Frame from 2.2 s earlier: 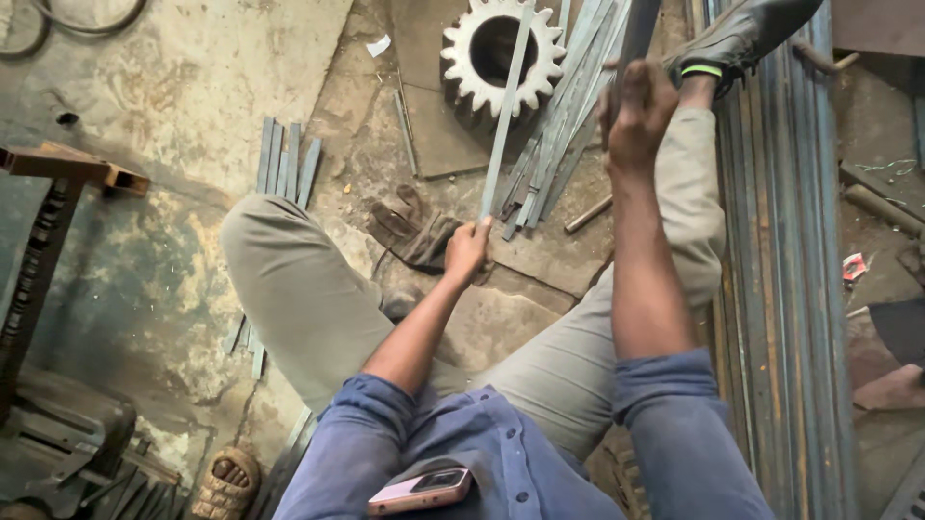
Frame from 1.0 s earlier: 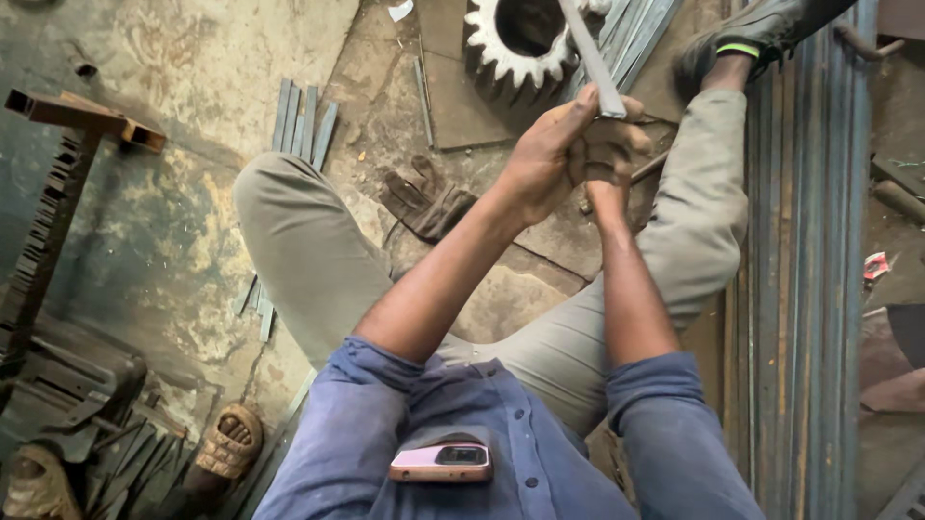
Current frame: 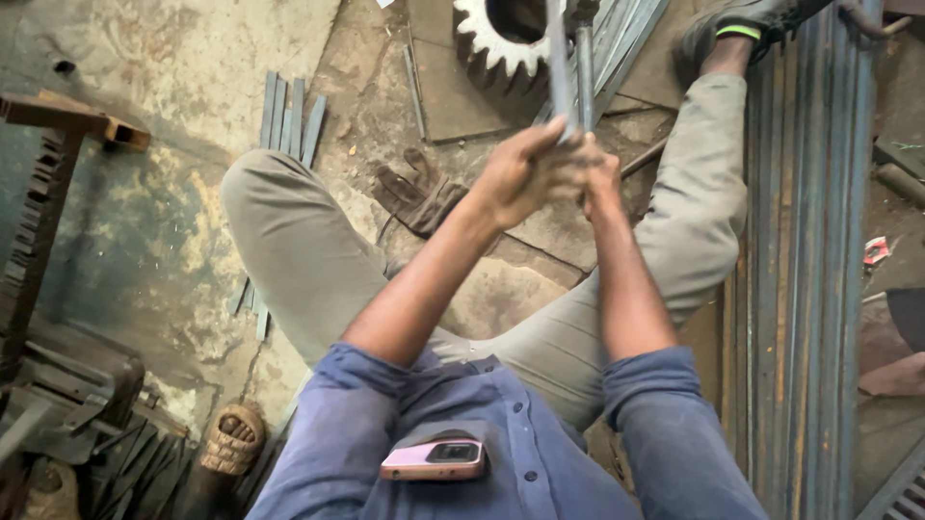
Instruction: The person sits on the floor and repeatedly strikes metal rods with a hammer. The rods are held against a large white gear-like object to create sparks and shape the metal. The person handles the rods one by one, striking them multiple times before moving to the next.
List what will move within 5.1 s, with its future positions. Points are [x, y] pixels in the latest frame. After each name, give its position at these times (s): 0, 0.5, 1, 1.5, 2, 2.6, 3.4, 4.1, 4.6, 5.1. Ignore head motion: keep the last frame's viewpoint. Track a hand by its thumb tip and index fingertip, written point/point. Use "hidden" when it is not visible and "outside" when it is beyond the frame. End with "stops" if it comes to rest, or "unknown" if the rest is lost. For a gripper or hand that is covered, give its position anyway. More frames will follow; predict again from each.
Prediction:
metal-handled hammer: [584, 75] [591, 74] [589, 39] [586, 78] [593, 84] [592, 84] [629, 34] [596, 79] [604, 84] [607, 86]
flat grey metal strip: [558, 61] [530, 30] [544, 13] [552, 15] outside outside outside [565, 5] outside outside
left hand: [550, 123]/[570, 146] [509, 106]/[512, 125] [529, 68]/[515, 88] [529, 84]/[535, 101] outside outside [532, 48]/[513, 91] [530, 81]/[538, 103] outside outside
right hand: [589, 136]/[580, 159] [593, 136]/[574, 171] [589, 130]/[577, 160] [588, 142]/[575, 179] [590, 141]/[573, 179] [592, 138]/[572, 176] [610, 133]/[596, 158] [602, 138]/[579, 177] [604, 136]/[579, 175] [608, 133]/[580, 173]

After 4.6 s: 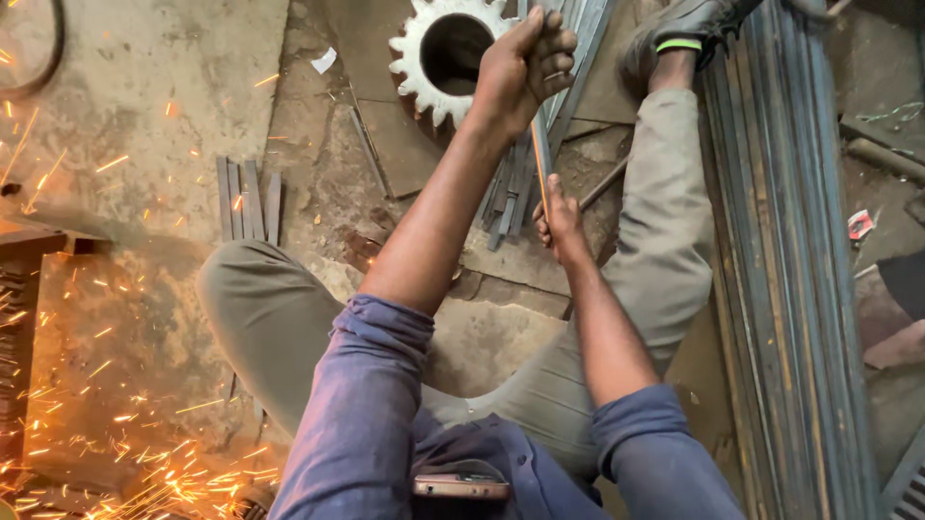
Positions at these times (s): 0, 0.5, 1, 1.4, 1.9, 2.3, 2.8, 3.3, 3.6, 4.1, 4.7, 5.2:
metal-handled hammer: [541, 142] [544, 143] [535, 135] [538, 134] [561, 191] [593, 168] [626, 234] [626, 234] [626, 234] [626, 234] [615, 163] [602, 157]
flat grey metal strip: [538, 9] [508, 25] [485, 38] [470, 115] [497, 112] hidden hidden hidden hidden hidden hidden hidden
left hand: [533, 15]/[554, 28] [538, 2]/[567, 12] [484, 122]/[487, 134] [460, 221]/[451, 238] [489, 192]/[456, 163] [444, 216]/[426, 204] [459, 224]/[447, 219] [457, 229]/[441, 221] [460, 227]/[447, 224] [440, 198]/[432, 188] [193, 294]/[171, 298] [289, 338]/[236, 333]
right hand: [557, 178]/[541, 217] [559, 174]/[542, 215] [556, 174]/[541, 215] [546, 167]/[533, 202] [526, 198]/[529, 205] [619, 165]/[616, 141] [586, 167]/[573, 133] outside outside [648, 98]/[629, 98] [645, 143]/[658, 140] [644, 112]/[647, 131]

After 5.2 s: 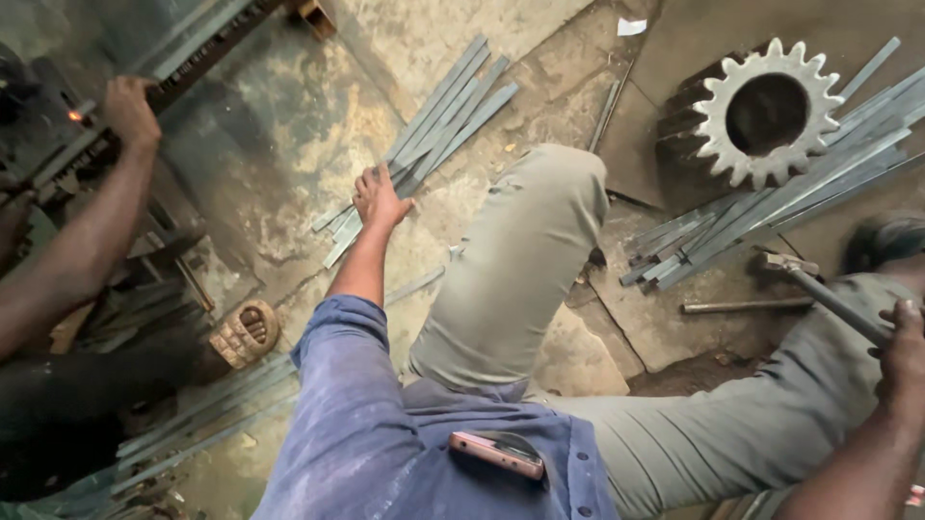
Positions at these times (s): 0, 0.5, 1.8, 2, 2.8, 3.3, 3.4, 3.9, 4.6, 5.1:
metal-handled hammer: [834, 300] [828, 293] [808, 323] [780, 310] [772, 308] [922, 303] outside [918, 220] outside outside
flat grey metal strip: [419, 144] [426, 125] [686, 107] [688, 111] [712, 122] [735, 137] [749, 135] [763, 146] [755, 152] [734, 161]
left hand: [412, 203]/[381, 162] [414, 186]/[403, 175] [622, 185]/[610, 206] [615, 189]/[599, 203] [630, 188]/[618, 205] [639, 192]/[633, 190] [643, 194]/[637, 189] [649, 208]/[644, 191] [640, 208]/[633, 197] [634, 210]/[627, 199]
right hand: [904, 298]/[879, 313] [890, 305]/[882, 311] [776, 337]/[803, 318] [749, 315]/[764, 310] [766, 304]/[747, 308] [808, 349]/[801, 338] [902, 393]/[898, 359] [811, 264]/[813, 256] [855, 256]/[837, 255] outside/[890, 255]

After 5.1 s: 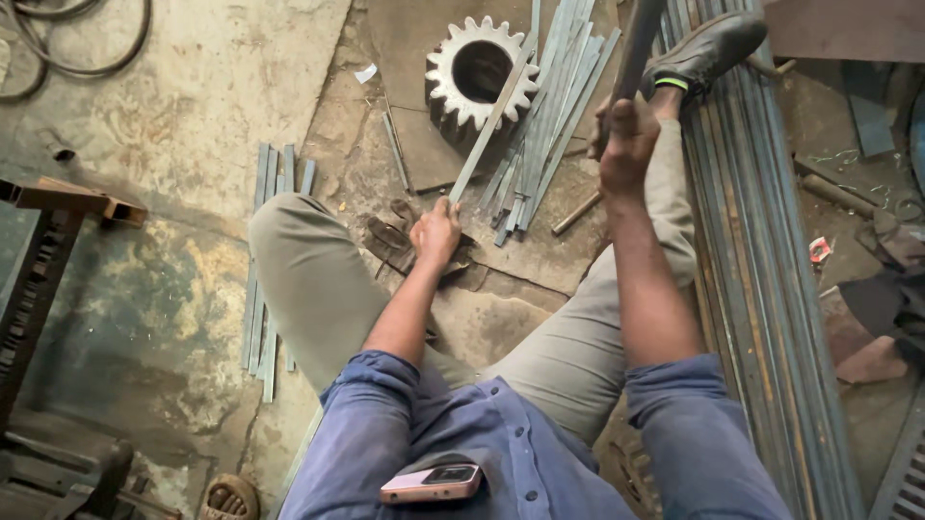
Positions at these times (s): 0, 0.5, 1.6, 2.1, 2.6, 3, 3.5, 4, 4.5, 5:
metal-handled hammer: [637, 43] [571, 68] [583, 69] [620, 50] [557, 103] [541, 127] [553, 153] [555, 128] [606, 91] [591, 69]
flat grey metal strip: [491, 124] [489, 124] [493, 129] [487, 144] [479, 158] [492, 89] [544, 27] [520, 78] [504, 85] [493, 105]
left hand: [457, 206]/[448, 201] [458, 209]/[452, 208] [453, 213]/[461, 240] [448, 230]/[455, 255] [441, 240]/[450, 267] [493, 145]/[499, 139] [542, 46]/[560, 55] [511, 97]/[522, 107] [486, 145]/[489, 167] [473, 181]/[477, 201]
right hand: [623, 114]/[602, 125] [581, 145]/[569, 170] [579, 142]/[578, 157] [612, 121]/[596, 142] [559, 159]/[561, 188] [553, 177]/[559, 205] [550, 184]/[556, 210] [560, 176]/[552, 203] [593, 150]/[570, 163] [584, 136]/[568, 154]

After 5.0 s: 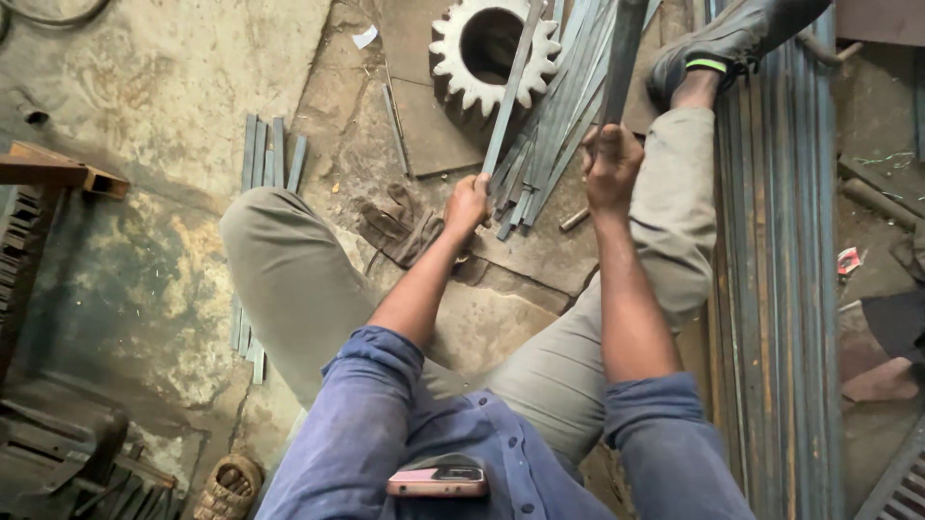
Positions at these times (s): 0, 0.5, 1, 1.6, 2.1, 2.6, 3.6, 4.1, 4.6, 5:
metal-handled hammer: [622, 61] [554, 124] [573, 118] [565, 98] [634, 74] [560, 91] [635, 50] [567, 108] [575, 133] [582, 128]
flat grey metal strip: [510, 90] [510, 60] [520, 68] [516, 84] [510, 70] [507, 111] [502, 151] [497, 103] [545, 7] [573, 14]
left hand: [484, 171]/[487, 192] [485, 146]/[492, 170] [495, 153]/[498, 188] [476, 183]/[483, 215] [477, 158]/[482, 185] [474, 213]/[474, 237] [467, 249]/[469, 280] [472, 204]/[478, 226] [544, 43]/[568, 48] [554, 16]/[589, 31]
right hand: [608, 136]/[588, 152] [561, 169]/[560, 199] [575, 170]/[563, 198] [567, 154]/[566, 184] [622, 145]/[595, 166] [573, 143]/[573, 168] [620, 124]/[601, 139] [573, 155]/[571, 185] [574, 158]/[576, 192] [584, 152]/[573, 179]

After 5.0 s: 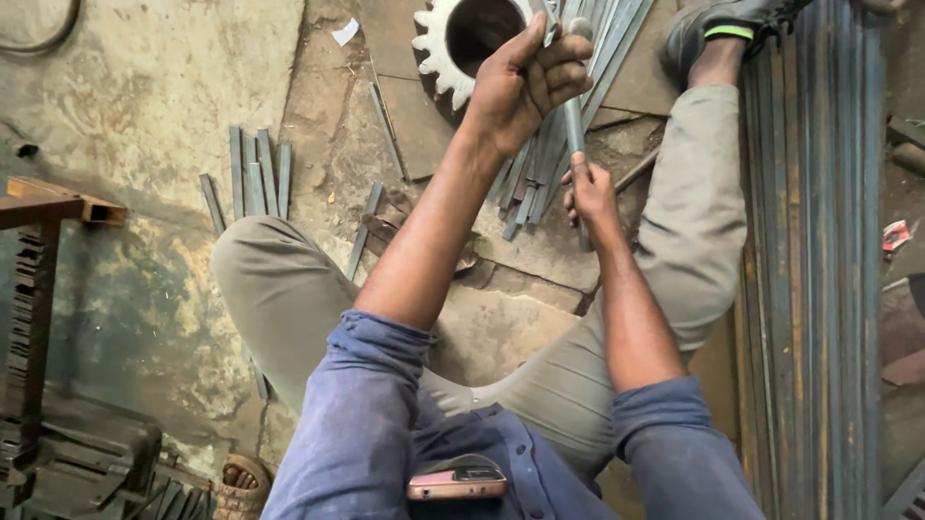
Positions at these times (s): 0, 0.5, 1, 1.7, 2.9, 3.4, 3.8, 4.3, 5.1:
metal-handled hammer: [574, 127] [587, 101] [565, 81] [551, 116] [556, 143] [586, 108] [792, 98] [614, 32] [532, 109]
flat grey metal strip: [551, 17] [500, 58] [508, 87] [504, 65] [541, 20] [503, 41] [503, 51] [509, 100] [514, 158]
left hand: [530, 21]/[570, 34] [492, 127]/[497, 148] [489, 162]/[491, 181] [487, 149]/[494, 165] [530, 16]/[565, 34] [483, 105]/[493, 144] [480, 136]/[488, 169] [480, 181]/[481, 203] [474, 232]/[469, 253]
right hand: [578, 153]/[567, 180] [591, 164]/[574, 180] [577, 139]/[571, 154] [561, 158]/[560, 182] [561, 163]/[551, 184] [585, 170]/[569, 188] [679, 172]/[644, 129] [609, 110]/[594, 123] [551, 152]/[545, 167]

